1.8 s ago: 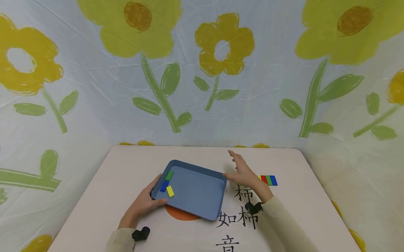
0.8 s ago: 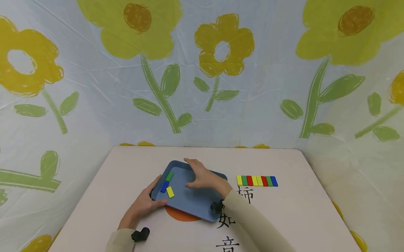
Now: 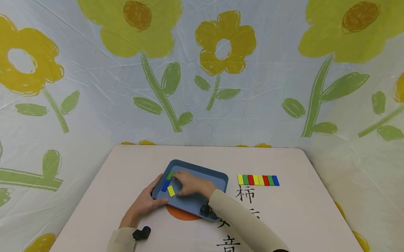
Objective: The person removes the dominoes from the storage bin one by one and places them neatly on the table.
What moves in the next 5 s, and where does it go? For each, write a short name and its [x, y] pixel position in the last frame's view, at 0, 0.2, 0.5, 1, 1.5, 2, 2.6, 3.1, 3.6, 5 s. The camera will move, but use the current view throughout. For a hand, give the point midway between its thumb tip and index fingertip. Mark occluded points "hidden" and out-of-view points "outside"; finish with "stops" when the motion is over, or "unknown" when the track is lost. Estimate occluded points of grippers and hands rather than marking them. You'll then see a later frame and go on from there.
yellow domino: [171, 190] [171, 190] [171, 191] [172, 189] [180, 182] [195, 175] [215, 167] [240, 166] [265, 173] [280, 180]
right hand: [173, 187] [171, 189] [170, 191] [171, 191] [180, 183] [195, 176] [215, 169] [241, 167] [265, 173] [282, 183]

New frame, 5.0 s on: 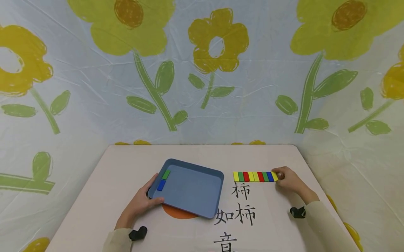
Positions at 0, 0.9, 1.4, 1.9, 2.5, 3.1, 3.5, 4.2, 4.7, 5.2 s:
right hand: [277, 179] [279, 170] [252, 159] [221, 157] [187, 165] [170, 175] [164, 182] [165, 182] stops

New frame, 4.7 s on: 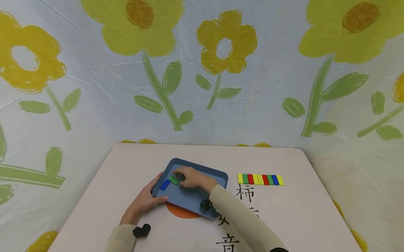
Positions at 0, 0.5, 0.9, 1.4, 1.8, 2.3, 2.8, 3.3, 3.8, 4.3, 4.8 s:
green domino: [174, 180] [173, 180] [174, 180] [182, 176] [193, 172] [214, 166] [241, 167] [262, 174] [280, 176] [286, 178] [285, 180]
right hand: [175, 180] [172, 180] [172, 181] [180, 178] [191, 174] [212, 167] [240, 169] [262, 174] [279, 177] [285, 180] [285, 182]

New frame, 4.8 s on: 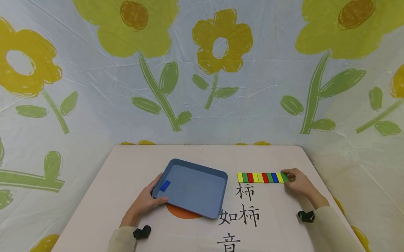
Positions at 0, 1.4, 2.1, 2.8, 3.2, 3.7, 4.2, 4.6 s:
blue domino: [165, 185] [165, 185] [165, 185] [165, 185] [165, 185] [165, 185] [166, 186] [181, 183]
right hand: [285, 180] [286, 175] [231, 152] [186, 165] [176, 176] [168, 185] [168, 188] [182, 182]

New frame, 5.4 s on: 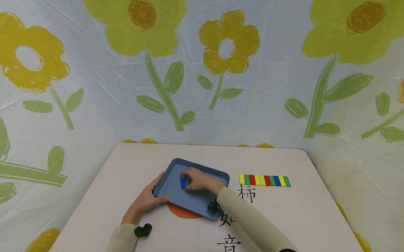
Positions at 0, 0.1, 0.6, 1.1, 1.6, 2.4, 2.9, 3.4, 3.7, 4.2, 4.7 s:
blue domino: [183, 183] [183, 183] [183, 183] [189, 180] [209, 171] [256, 169] [279, 177] [293, 181] stops
right hand: [182, 183] [182, 183] [181, 185] [187, 182] [208, 171] [257, 170] [280, 178] [294, 183] stops

